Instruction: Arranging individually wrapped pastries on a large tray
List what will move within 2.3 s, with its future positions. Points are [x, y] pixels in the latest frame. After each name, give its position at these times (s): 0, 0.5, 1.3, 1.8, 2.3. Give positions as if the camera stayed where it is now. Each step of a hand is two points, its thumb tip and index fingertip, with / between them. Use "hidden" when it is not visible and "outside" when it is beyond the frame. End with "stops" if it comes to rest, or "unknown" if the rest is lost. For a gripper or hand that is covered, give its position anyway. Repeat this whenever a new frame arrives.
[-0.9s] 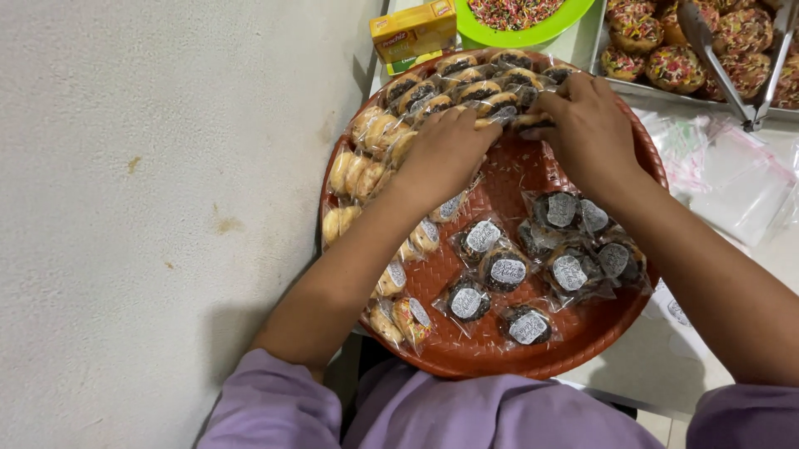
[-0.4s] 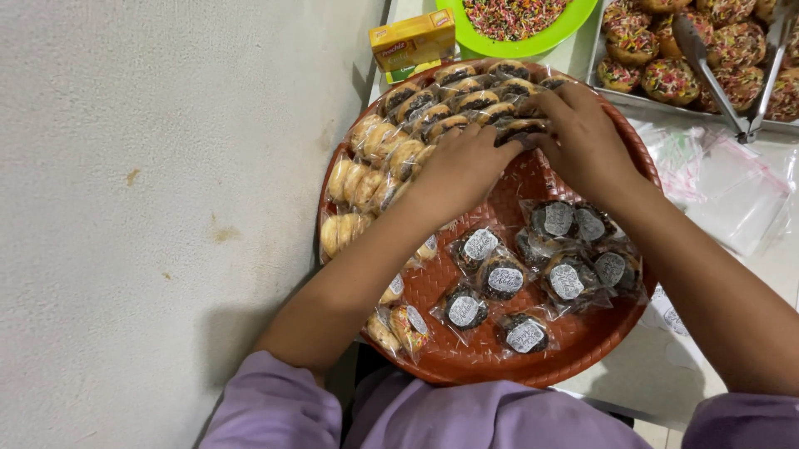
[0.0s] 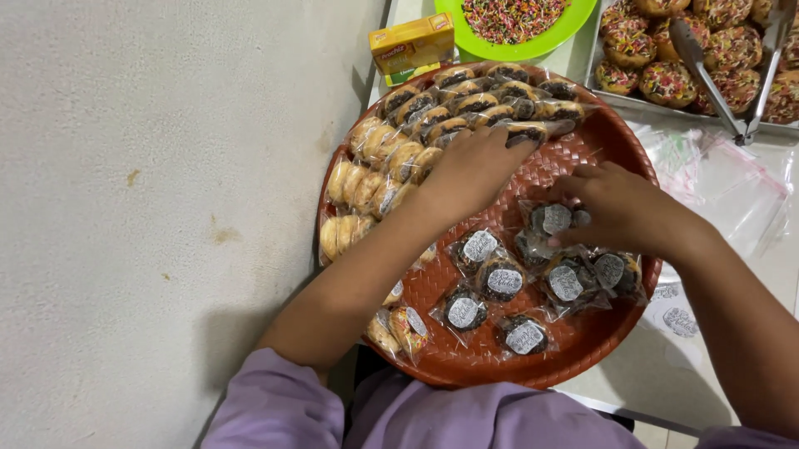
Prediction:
wrapped chocolate-topped pastry: [553, 220] [551, 221] [592, 134] [561, 153] [596, 144]
left hand: [480, 177]/[520, 153] [481, 168]/[498, 144] [511, 206]/[512, 167] [537, 170]/[531, 158] [513, 169]/[534, 158]
right hand: [550, 247]/[543, 198] [553, 232]/[543, 202] [600, 152]/[603, 116] [563, 181]/[573, 157] [591, 156]/[605, 133]

